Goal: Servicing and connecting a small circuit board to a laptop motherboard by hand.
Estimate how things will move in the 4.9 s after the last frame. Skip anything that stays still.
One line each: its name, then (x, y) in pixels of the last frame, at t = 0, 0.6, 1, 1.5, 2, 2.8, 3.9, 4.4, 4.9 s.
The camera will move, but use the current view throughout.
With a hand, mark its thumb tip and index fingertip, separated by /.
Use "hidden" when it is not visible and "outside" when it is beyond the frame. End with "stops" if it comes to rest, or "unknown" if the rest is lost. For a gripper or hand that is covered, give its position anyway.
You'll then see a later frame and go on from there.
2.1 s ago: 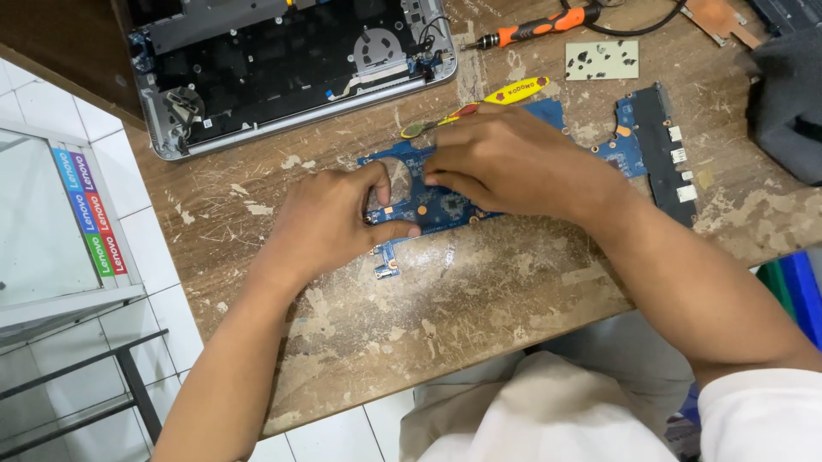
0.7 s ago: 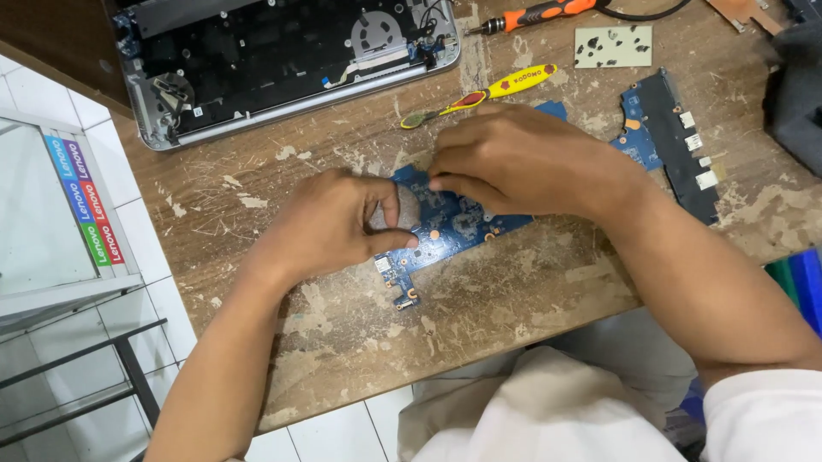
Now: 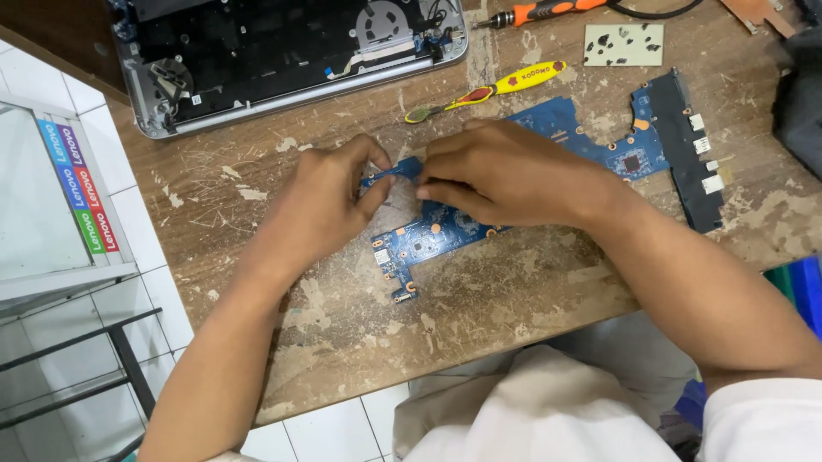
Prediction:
left hand: (388, 189)/(392, 174) (388, 185)/(391, 175) (388, 184)/(392, 175) (388, 185)/(392, 176) (388, 183)/(391, 174) (383, 162)/(379, 156) (354, 171)/(382, 163) (360, 181)/(383, 163) (357, 182)/(386, 162)
right hand: (420, 198)/(429, 199) (430, 191)/(428, 187) (432, 214)/(446, 212) (430, 181)/(441, 172) (433, 200)/(437, 194) (441, 187)/(425, 183) (433, 192)/(425, 181) (431, 185)/(433, 172) (435, 182)/(438, 172)

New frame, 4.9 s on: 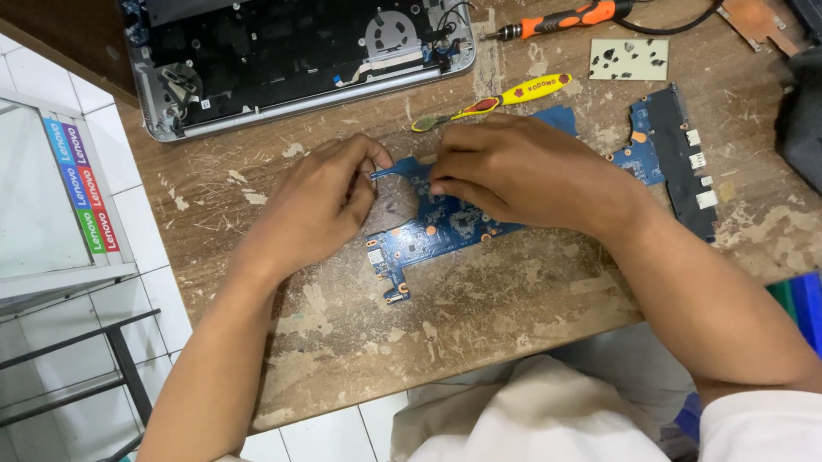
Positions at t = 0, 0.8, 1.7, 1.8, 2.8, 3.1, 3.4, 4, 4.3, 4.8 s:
blue laptop motherboard: (536, 181) (579, 197) (579, 197) (579, 196) (578, 189) (577, 186) (577, 187) (564, 184) stops
left hand: (361, 190)/(390, 171) (399, 217)/(429, 185) (419, 227)/(427, 186) (415, 227)/(426, 186) (391, 211)/(424, 169) (394, 208)/(421, 164) (393, 203)/(423, 163) (404, 194)/(423, 162) (405, 196)/(420, 163) (408, 196)/(419, 154)
right hand: (438, 191)/(441, 181) (431, 187)/(426, 174) (421, 213)/(440, 206) (418, 219)/(425, 208) (421, 192)/(433, 191) (416, 198)/(432, 194) (421, 192)/(425, 192) (421, 183)/(415, 172) (430, 184)/(406, 174) (420, 185)/(406, 179)

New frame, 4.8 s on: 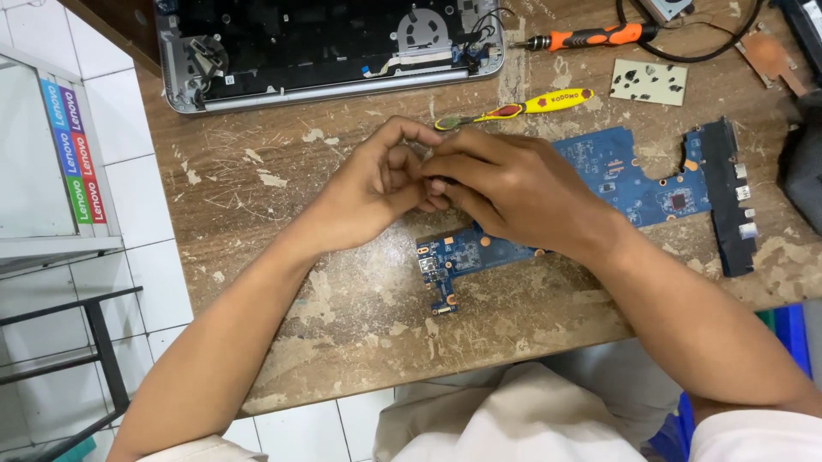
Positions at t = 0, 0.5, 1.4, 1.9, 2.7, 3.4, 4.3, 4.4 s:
left hand: (425, 192)/(441, 152) (419, 192)/(438, 144) (414, 186)/(441, 145) (405, 168)/(436, 143) stops
right hand: (442, 182)/(429, 175) (437, 182)/(428, 172) (443, 171)/(436, 162) (434, 187)/(441, 184) (432, 187)/(430, 180) (428, 195)/(417, 185) (436, 188)/(442, 181) (431, 193)/(426, 180)

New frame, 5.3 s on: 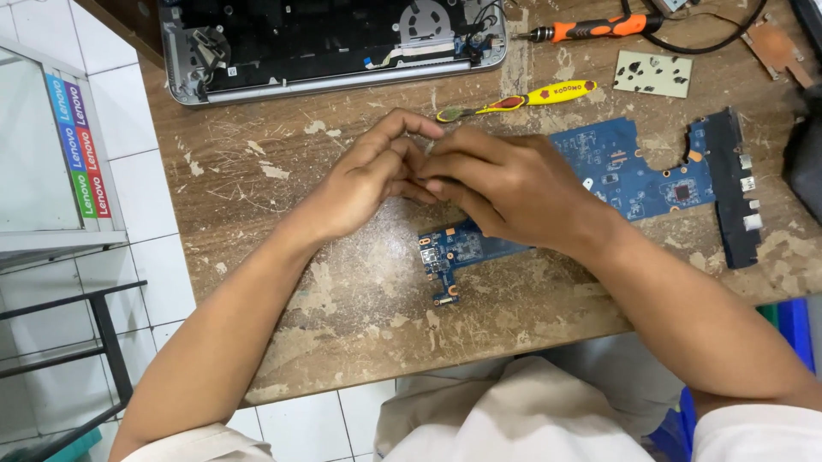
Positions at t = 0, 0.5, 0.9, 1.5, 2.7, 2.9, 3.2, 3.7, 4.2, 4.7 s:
left hand: (407, 147)/(443, 139) (406, 151)/(441, 142) (409, 157)/(444, 141) (420, 186)/(445, 144) (420, 187)/(444, 143) (419, 187)/(443, 144) (414, 181)/(444, 142) (406, 150)/(442, 140) stops
right hand: (433, 186)/(423, 169) (441, 186)/(419, 175) (435, 184)/(420, 170) (455, 172)/(446, 158) (449, 177)/(445, 162) (449, 176)/(443, 164) (437, 178)/(427, 168) (429, 186)/(420, 174) (441, 169)/(430, 166) (429, 184)/(421, 178)

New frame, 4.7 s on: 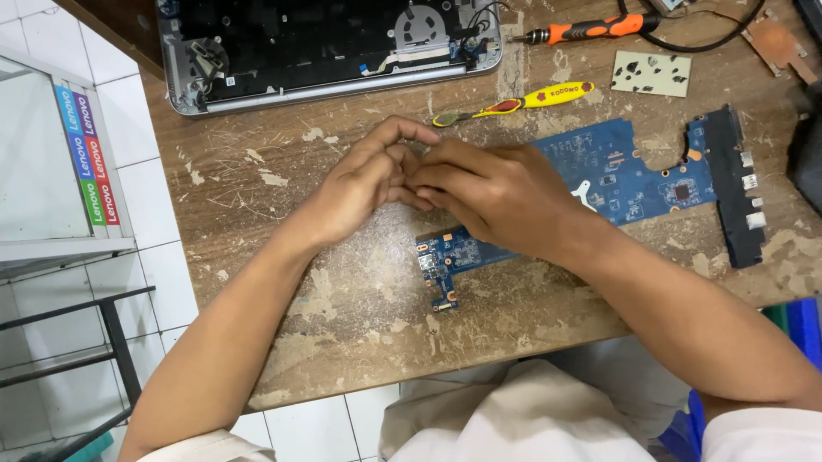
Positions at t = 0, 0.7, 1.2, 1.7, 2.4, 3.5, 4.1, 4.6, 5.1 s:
blue laptop motherboard: (584, 191) (584, 190) (588, 190) (561, 189) (550, 195) (547, 191) stops
left hand: (400, 155)/(438, 145) (401, 154)/(437, 145) (400, 155)/(438, 147) (423, 181)/(430, 150) (427, 189)/(431, 169) (422, 189)/(427, 159) (421, 184)/(429, 154) (419, 180)/(426, 153) (418, 178)/(422, 148)
right hand: (425, 189)/(417, 182) (429, 192)/(420, 180) (451, 173)/(463, 163) (459, 168)/(451, 162) (466, 175)/(458, 169) (454, 172)/(442, 160) (449, 173)/(435, 160) (441, 179)/(424, 167) (437, 188)/(429, 180)

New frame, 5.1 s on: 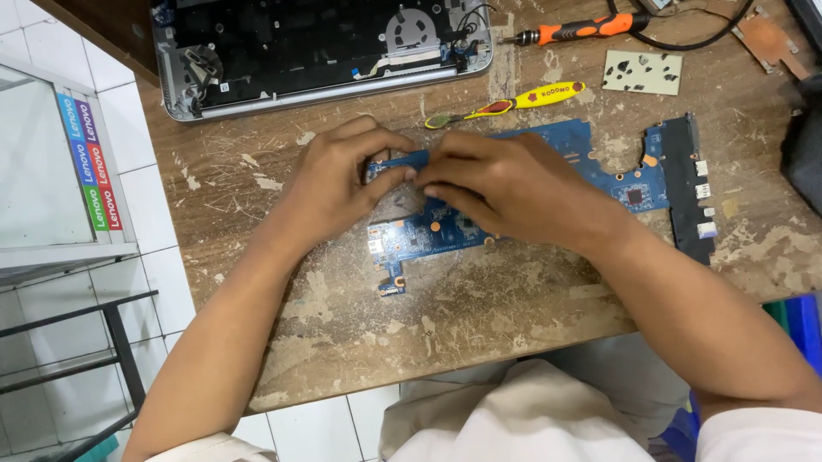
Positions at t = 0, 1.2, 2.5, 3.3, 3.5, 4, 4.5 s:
blue laptop motherboard: (536, 186) (530, 182) (513, 179) stops
left hand: (412, 180)/(415, 151) (401, 178)/(401, 153) (384, 172)/(381, 145) (448, 261)/(443, 148) (447, 255)/(441, 148) stops
right hand: (430, 190)/(422, 183) (446, 169)/(433, 162) (471, 147)/(461, 142) (469, 198)/(454, 194) (471, 167)/(457, 169) (457, 181)/(443, 181) (458, 183)/(446, 181)

